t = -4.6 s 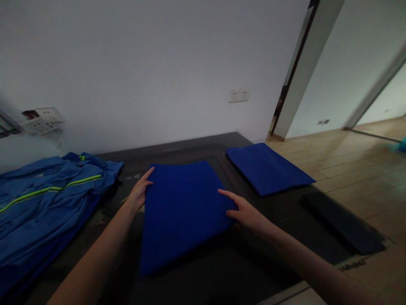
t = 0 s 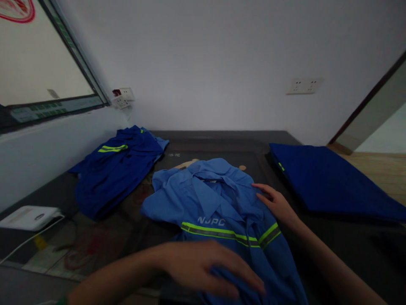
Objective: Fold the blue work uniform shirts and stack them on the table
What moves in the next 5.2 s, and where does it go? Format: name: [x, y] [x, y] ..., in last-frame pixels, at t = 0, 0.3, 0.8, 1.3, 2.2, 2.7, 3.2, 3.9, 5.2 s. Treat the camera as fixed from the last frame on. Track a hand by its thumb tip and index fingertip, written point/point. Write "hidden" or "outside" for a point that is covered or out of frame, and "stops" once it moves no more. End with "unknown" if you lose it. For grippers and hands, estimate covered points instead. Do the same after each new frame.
light blue NJPC work shirt: [222, 220] [222, 220] [223, 231] [233, 250] [223, 240] [223, 237] [222, 235] [223, 236] hidden
left hand: [230, 254]/[250, 250] [189, 184]/[189, 175] [182, 181]/[182, 185] [169, 163]/[169, 163] [184, 184]/[185, 184] unknown
right hand: [258, 193]/[252, 185] [260, 188]/[251, 180] [245, 189]/[242, 187] [299, 155]/[298, 152] [260, 191]/[257, 187] [246, 183]/[240, 181] [251, 181]/[247, 182] [262, 184]/[256, 184] unknown

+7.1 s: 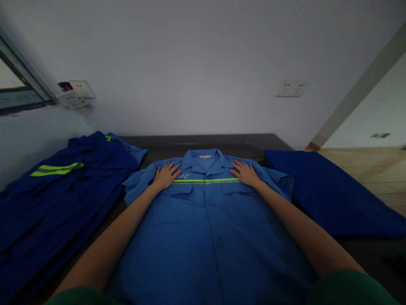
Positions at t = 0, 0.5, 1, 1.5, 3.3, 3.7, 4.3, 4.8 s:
light blue NJPC work shirt: [213, 222] [212, 232] [211, 236] [210, 241] [206, 221] [208, 223] [207, 230] [210, 241]
left hand: [179, 171]/[180, 164] [128, 177]/[127, 175] [116, 163]/[114, 160] [149, 177]/[150, 170] [158, 168]/[157, 162] [156, 167]/[156, 162] [149, 195]/[150, 184] [113, 194]/[114, 187]
right hand: [231, 170]/[231, 163] [231, 185]/[226, 181] [186, 265]/[180, 236] [185, 260]/[179, 235] [288, 160]/[286, 158] [285, 157]/[282, 153] [289, 194]/[286, 184] [297, 190]/[288, 183]

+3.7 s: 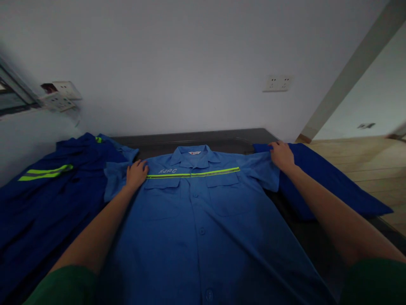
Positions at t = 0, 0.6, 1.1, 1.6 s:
light blue NJPC work shirt: [200, 216] [199, 223] [202, 233] [200, 239]
left hand: [148, 166]/[147, 161] [141, 194]/[142, 183] [104, 194]/[105, 187] [111, 186]/[109, 185]
right hand: [271, 150]/[268, 146] [274, 184]/[272, 175] [280, 180]/[272, 174] [191, 245]/[187, 220]

